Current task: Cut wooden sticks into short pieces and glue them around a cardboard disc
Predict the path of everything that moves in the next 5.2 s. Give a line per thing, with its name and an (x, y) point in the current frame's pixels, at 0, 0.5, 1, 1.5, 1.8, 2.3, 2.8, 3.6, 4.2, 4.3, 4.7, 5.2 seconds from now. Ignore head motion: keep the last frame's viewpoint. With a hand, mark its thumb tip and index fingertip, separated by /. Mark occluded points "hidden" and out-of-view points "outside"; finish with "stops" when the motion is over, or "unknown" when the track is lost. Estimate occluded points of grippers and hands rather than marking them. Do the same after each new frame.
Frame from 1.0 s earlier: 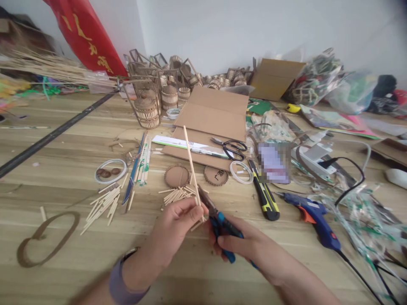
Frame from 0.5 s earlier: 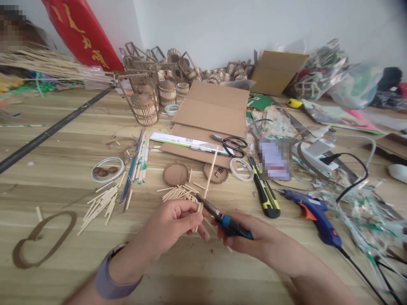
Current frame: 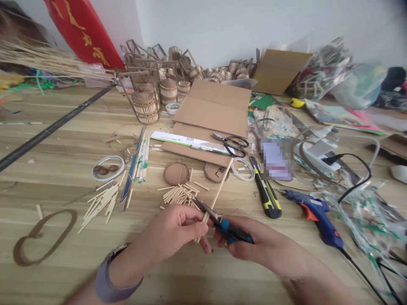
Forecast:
blue-handled pliers: (224, 225) (224, 227) (225, 229) (223, 227) (222, 223) (222, 223) (222, 225) (234, 213) (218, 210) (217, 210) (215, 212) (234, 216)
thin wooden stick: (216, 197) (219, 197) (222, 197) (222, 193) (221, 190) (221, 192) (224, 191) (231, 199) (230, 207) (230, 207) (234, 206) (231, 208)
small bunch of short stick pieces: (203, 220) (205, 222) (205, 223) (204, 220) (203, 216) (203, 216) (204, 217) hidden hidden hidden hidden (198, 208)
left hand: (214, 229)/(219, 240) (214, 231)/(218, 245) (211, 232)/(213, 254) (210, 229)/(204, 255) (210, 224)/(213, 232) (213, 220)/(212, 238) (211, 219)/(204, 240) (207, 217)/(204, 231) (194, 226)/(201, 232) (192, 226)/(200, 233) (194, 227)/(202, 228) (207, 205)/(207, 222)
right hand: (230, 251)/(221, 245) (233, 256)/(220, 245) (231, 255)/(218, 245) (223, 242)/(217, 243) (224, 242)/(213, 235) (226, 249)/(214, 238) (221, 239)/(214, 238) (225, 214)/(220, 205) (219, 215)/(217, 213) (219, 215)/(217, 213) (219, 217)/(217, 215) (223, 218)/(221, 220)

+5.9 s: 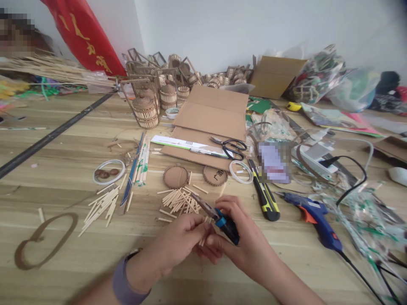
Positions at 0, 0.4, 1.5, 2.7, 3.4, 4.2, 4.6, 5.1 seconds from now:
blue-handled pliers: (219, 219) (210, 222) (221, 223) (221, 226) stops
thin wooden stick: (214, 218) (209, 202) (207, 199) (214, 204) stops
small bunch of short stick pieces: (205, 227) (202, 224) (196, 217) (202, 219) stops
left hand: (220, 221)/(217, 239) (209, 223)/(218, 223) (208, 213)/(208, 227) (218, 220)/(210, 239) (217, 220)/(211, 239) (214, 215)/(210, 235) (213, 216)/(206, 237) (210, 217)/(207, 235)
right hand: (211, 233)/(211, 213) (207, 237)/(206, 212) (219, 234)/(214, 237) (216, 243)/(209, 233) (220, 250)/(214, 241) (216, 244)/(209, 236) (216, 244)/(208, 234) (216, 240)/(210, 237)

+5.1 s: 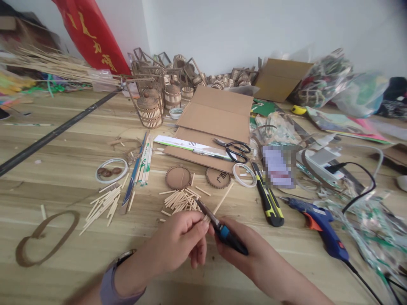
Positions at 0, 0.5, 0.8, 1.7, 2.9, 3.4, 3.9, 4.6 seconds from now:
blue-handled pliers: (223, 230) (233, 218) (246, 221) (222, 216) (229, 229) (215, 226) (224, 225) (230, 224)
thin wooden stick: (218, 206) (207, 183) (219, 211) (225, 218) (217, 230) (212, 212) (209, 208) (200, 199)
small bunch of short stick pieces: (205, 219) (195, 204) hidden hidden (210, 233) (206, 225) (203, 218) (194, 207)
left hand: (213, 220)/(210, 239) (201, 203)/(204, 219) (209, 221)/(202, 239) (208, 229)/(213, 240) (226, 233)/(220, 248) (221, 228)/(220, 231) (218, 216)/(216, 227) (206, 206)/(206, 215)
right hand: (219, 244)/(213, 241) (223, 227)/(222, 226) (234, 216)/(230, 211) (221, 221)/(219, 219) (223, 231)/(217, 224) (206, 240)/(213, 218) (209, 244)/(215, 222) (225, 231)/(223, 238)

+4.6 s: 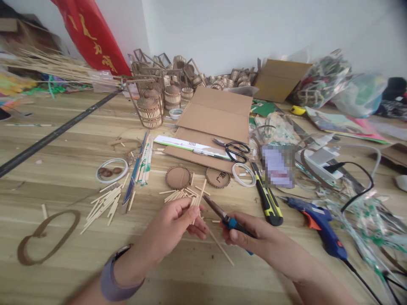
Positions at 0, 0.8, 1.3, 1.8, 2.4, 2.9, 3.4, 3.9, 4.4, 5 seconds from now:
blue-handled pliers: (230, 223) (226, 230) (226, 230) (226, 231) (224, 228) (224, 229) (224, 230) (244, 207) (224, 221) (221, 222)
thin wooden stick: (200, 198) (215, 214) (217, 214) (217, 214) (215, 210) (215, 212) (215, 213) (210, 203) (214, 223) (212, 223)
small bunch of short stick pieces: (194, 206) (206, 222) (207, 222) (207, 223) (204, 219) (205, 219) (206, 220) (200, 211) hidden hidden
left hand: (205, 205)/(205, 214) (219, 225)/(216, 241) (220, 225)/(215, 243) (219, 225)/(214, 244) (215, 221)/(209, 240) (214, 219)/(210, 241) (212, 222)/(209, 240) (207, 211)/(207, 228) (207, 229)/(212, 232) (203, 230)/(211, 232)
right hand: (224, 229)/(222, 236) (223, 243)/(221, 245) (219, 247)/(220, 244) (218, 251)/(221, 246) (214, 240)/(210, 235) (214, 240)/(213, 239) (219, 243)/(215, 241) (232, 210)/(229, 207) (224, 223)/(221, 223) (223, 227)/(217, 225)

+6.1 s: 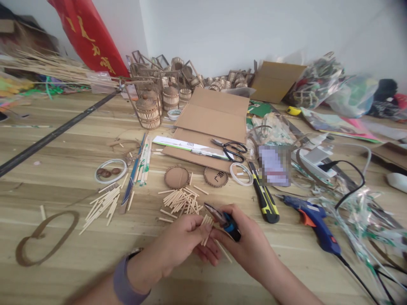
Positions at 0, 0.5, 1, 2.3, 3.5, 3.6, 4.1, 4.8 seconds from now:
blue-handled pliers: (226, 222) (213, 227) (240, 213) (218, 224) (226, 228) (226, 228) (226, 228) (217, 239)
thin wooden stick: (219, 246) (227, 214) (234, 188) (200, 192) (193, 182) (193, 182) (189, 187) (202, 186)
small bunch of short stick pieces: (205, 226) (174, 186) hidden hidden hidden hidden hidden hidden
left hand: (221, 221)/(215, 237) (179, 187)/(178, 200) (186, 194)/(188, 184) (215, 216)/(216, 227) (211, 211)/(217, 209) (211, 211)/(217, 211) (209, 208)/(210, 212) (217, 219)/(216, 230)
right hand: (217, 228)/(215, 219) (217, 235)/(214, 232) (221, 215)/(222, 212) (206, 234)/(207, 214) (207, 222)/(207, 233) (207, 222)/(207, 233) (205, 226)/(204, 223) (213, 240)/(209, 247)

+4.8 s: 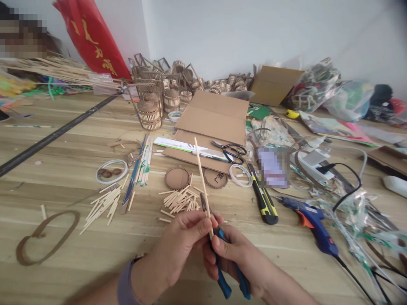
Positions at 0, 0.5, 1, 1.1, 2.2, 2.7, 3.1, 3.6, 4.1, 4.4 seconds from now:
blue-handled pliers: (217, 239) (224, 222) (224, 226) (224, 226) (223, 231) stops
thin wooden stick: (203, 186) (189, 173) (212, 187) (213, 189) (223, 198) (224, 199) (224, 198) (224, 194) (220, 196) (222, 198)
left hand: (217, 219)/(216, 230) (204, 204)/(207, 211) (209, 215)/(208, 229) (210, 216)/(209, 230) (213, 228)/(214, 246) (214, 229)/(213, 248) (212, 228)/(208, 249) (211, 226)/(207, 244) (215, 221)/(208, 238) (216, 223)/(206, 242)
right hand: (213, 239)/(209, 247) (217, 240)/(211, 231) (224, 245)/(216, 241) (224, 246)/(216, 242) (229, 254)/(220, 249) (229, 256)/(217, 246) (224, 246)/(214, 246) (221, 242)/(209, 239) (225, 248)/(216, 246) (226, 250)/(216, 247)

